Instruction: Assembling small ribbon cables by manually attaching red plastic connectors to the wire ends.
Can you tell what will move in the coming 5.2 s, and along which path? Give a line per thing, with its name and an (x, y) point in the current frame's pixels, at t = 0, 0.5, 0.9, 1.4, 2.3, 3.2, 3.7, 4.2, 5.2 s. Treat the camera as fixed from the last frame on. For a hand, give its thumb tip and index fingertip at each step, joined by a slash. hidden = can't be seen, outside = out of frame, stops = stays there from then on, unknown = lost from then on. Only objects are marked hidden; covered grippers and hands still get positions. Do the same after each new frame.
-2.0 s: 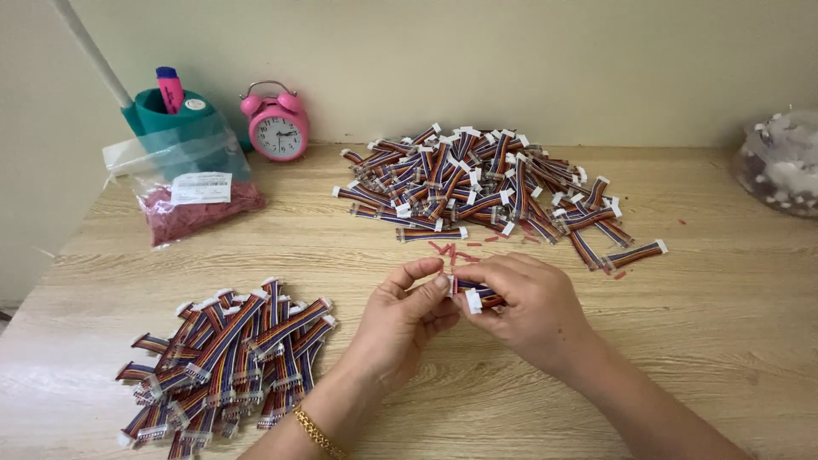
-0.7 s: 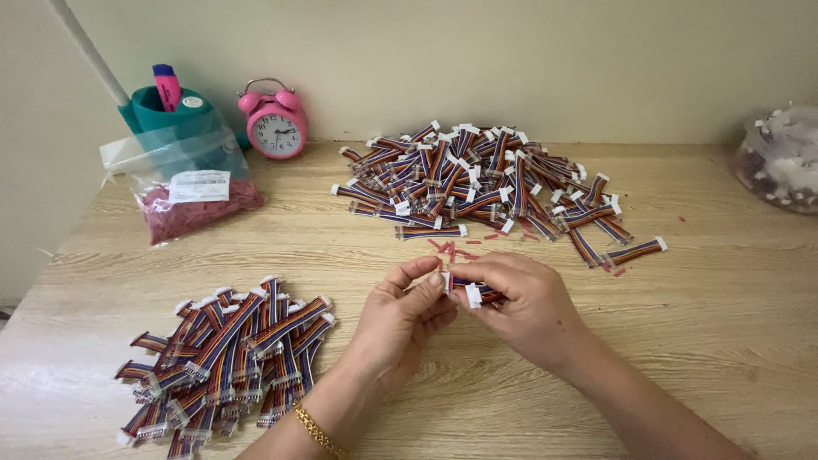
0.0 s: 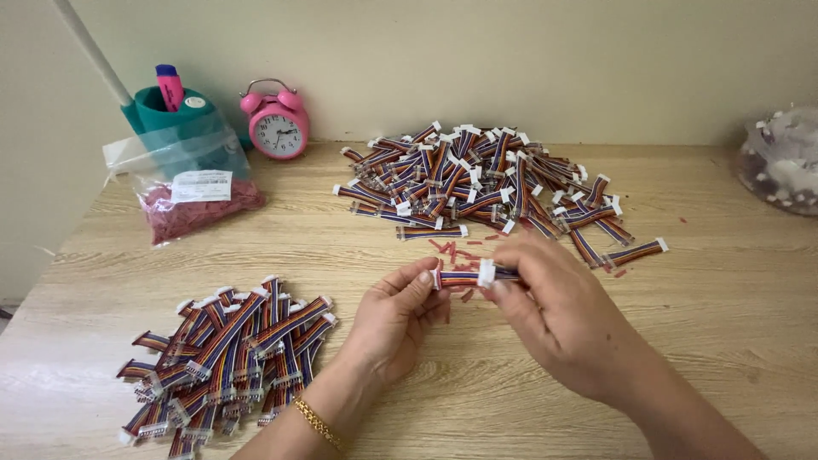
small bunch of ribbon cables with white plugs: (500, 273) (478, 292) (474, 294) (474, 296) (487, 291) (482, 291) stops
left hand: (432, 278)/(434, 262) (447, 289)/(451, 275) (450, 288)/(450, 277) (449, 288)/(452, 278) (448, 285)/(440, 269) (446, 287)/(449, 273) (448, 286)/(449, 272) (450, 288)/(451, 276) (435, 283)/(439, 269)
right hand: (495, 284)/(486, 274) (481, 292)/(492, 305) (474, 295)/(481, 306) (475, 296)/(482, 309) (463, 304)/(458, 279) (466, 307)/(455, 274) (461, 305)/(455, 276) (465, 305)/(460, 279) (480, 296)/(485, 299)

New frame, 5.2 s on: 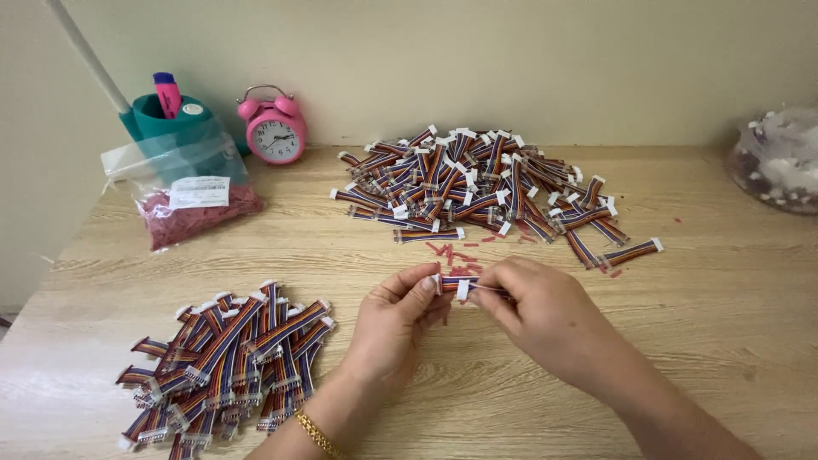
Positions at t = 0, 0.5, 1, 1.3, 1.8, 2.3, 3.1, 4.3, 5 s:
rainbow ribbon cable with white plug: (454, 284) (453, 293) (453, 294) (451, 269) (254, 322) hidden hidden hidden hidden
small bunch of ribbon cables with white plugs: (477, 291) (470, 295) (470, 298) (492, 262) (611, 238) (616, 248) (518, 249) (526, 278) (593, 301)
rainbow ribbon cable with white plug: (631, 252) (631, 252) (631, 252) (631, 252) hidden hidden (473, 277) (436, 260) (438, 256)
left hand: (432, 284)/(436, 270) (446, 292)/(446, 279) (448, 295)/(448, 282) (411, 268)/(418, 251) (258, 252)/(291, 257) (356, 258)/(362, 248) (464, 316)/(471, 315) (426, 288)/(432, 309) (416, 287)/(435, 279)
right hand: (476, 296)/(482, 299) (469, 296)/(472, 304) (469, 295)/(470, 307) (504, 264)/(493, 268) (598, 256)/(604, 257) (617, 265)/(607, 265) (488, 262)/(501, 255) (521, 291)/(508, 282) (604, 315)/(583, 274)

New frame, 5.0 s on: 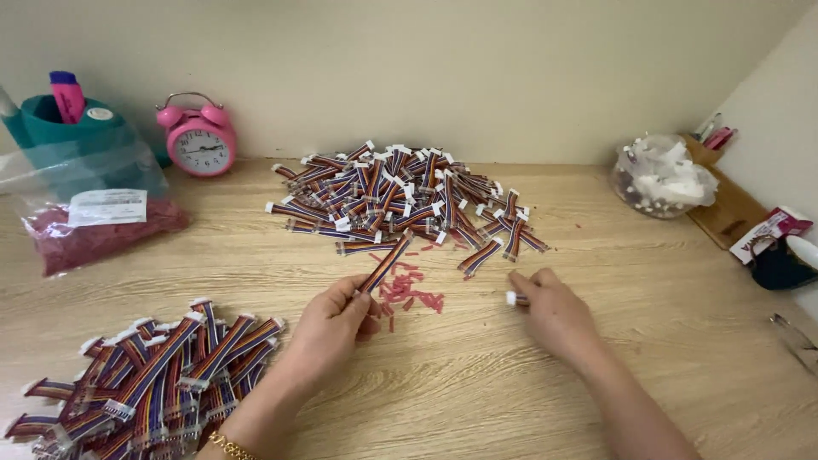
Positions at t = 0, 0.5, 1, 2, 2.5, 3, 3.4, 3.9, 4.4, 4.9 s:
small bunch of ribbon cables with white plugs: (520, 299) (444, 298) (484, 274) (459, 277) (469, 257) (447, 278) (457, 290) (440, 296) stops
rainbow ribbon cable with white plug: (386, 264) (381, 263) (385, 262) (385, 265) (384, 262) (395, 285) (399, 287) (409, 298) (414, 303) (423, 312)
left hand: (365, 296)/(382, 288) (363, 293)/(382, 290) (360, 300)/(375, 283) (368, 297)/(385, 296) (359, 288)/(362, 284) (373, 288)/(386, 281) (377, 288)/(387, 282) (398, 304)/(408, 297) (403, 301)/(403, 308) (417, 310)/(415, 329)
right hand: (530, 310)/(511, 276) (436, 303)/(421, 275) (488, 289)/(475, 273) (468, 272)/(452, 263) (462, 266)/(460, 253) (419, 288)/(415, 295) (423, 309)/(417, 311) (415, 311)/(415, 282) (423, 304)/(418, 276) (421, 299)/(418, 312)

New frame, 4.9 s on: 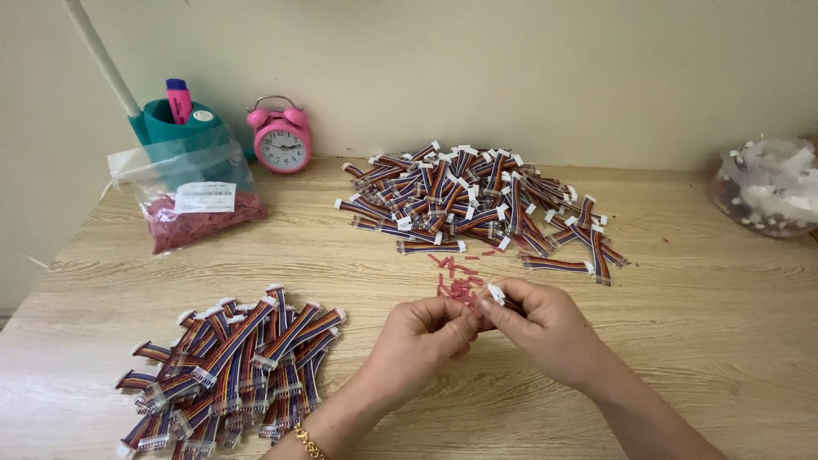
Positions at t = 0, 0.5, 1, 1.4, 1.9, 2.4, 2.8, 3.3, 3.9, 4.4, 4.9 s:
small bunch of ribbon cables with white plugs: (506, 300) (495, 311) (499, 304) (495, 309) (492, 312) (490, 316) (493, 318) (493, 320) (489, 304) (480, 315) (482, 319)
rainbow ribbon cable with white plug: (483, 319) (464, 317) (478, 278) (462, 299) (467, 316) (466, 317) (466, 316) (467, 316) (457, 299) (461, 311) (462, 314)
small red plastic connector: (478, 303) (466, 300) (474, 305) (473, 311) (463, 317) (464, 318) hidden hidden hidden hidden hidden
left hand: (476, 316)/(473, 336) (462, 308)/(464, 311) (461, 314)/(472, 309) (453, 318)/(454, 306) (455, 317)/(449, 287) (458, 315)/(448, 287) (456, 315)/(446, 283) (457, 310)/(445, 281) (435, 300)/(442, 285) (457, 314)/(462, 298) (463, 317)/(467, 303)
right hand: (481, 305)/(477, 318) (472, 324)/(469, 293) (472, 314)/(472, 297) (474, 318)/(471, 304) (476, 334)/(470, 304) (477, 335)/(465, 315) (471, 335)/(459, 311) (468, 329)/(459, 306) (486, 313)/(469, 296) (479, 317)/(482, 322) (482, 319)/(488, 330)

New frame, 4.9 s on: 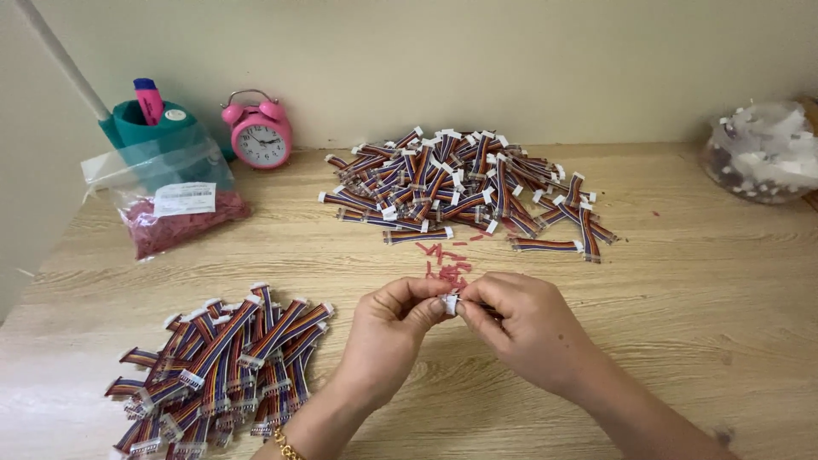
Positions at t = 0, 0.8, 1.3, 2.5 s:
small bunch of ribbon cables with white plugs: (465, 305) (509, 244) (605, 204) (530, 244)
rainbow ribbon cable with white plug: (446, 302) (452, 267) (354, 235) hidden
rainbow ribbon cable with white plug: (546, 244) (546, 244) (546, 244) (497, 247)
left hand: (448, 304)/(451, 290) (400, 274)/(405, 256) (311, 229)/(326, 216) (453, 312)/(451, 278)
right hand: (465, 306)/(471, 316) (511, 255)/(499, 254) (584, 211)/(581, 201) (496, 255)/(499, 248)

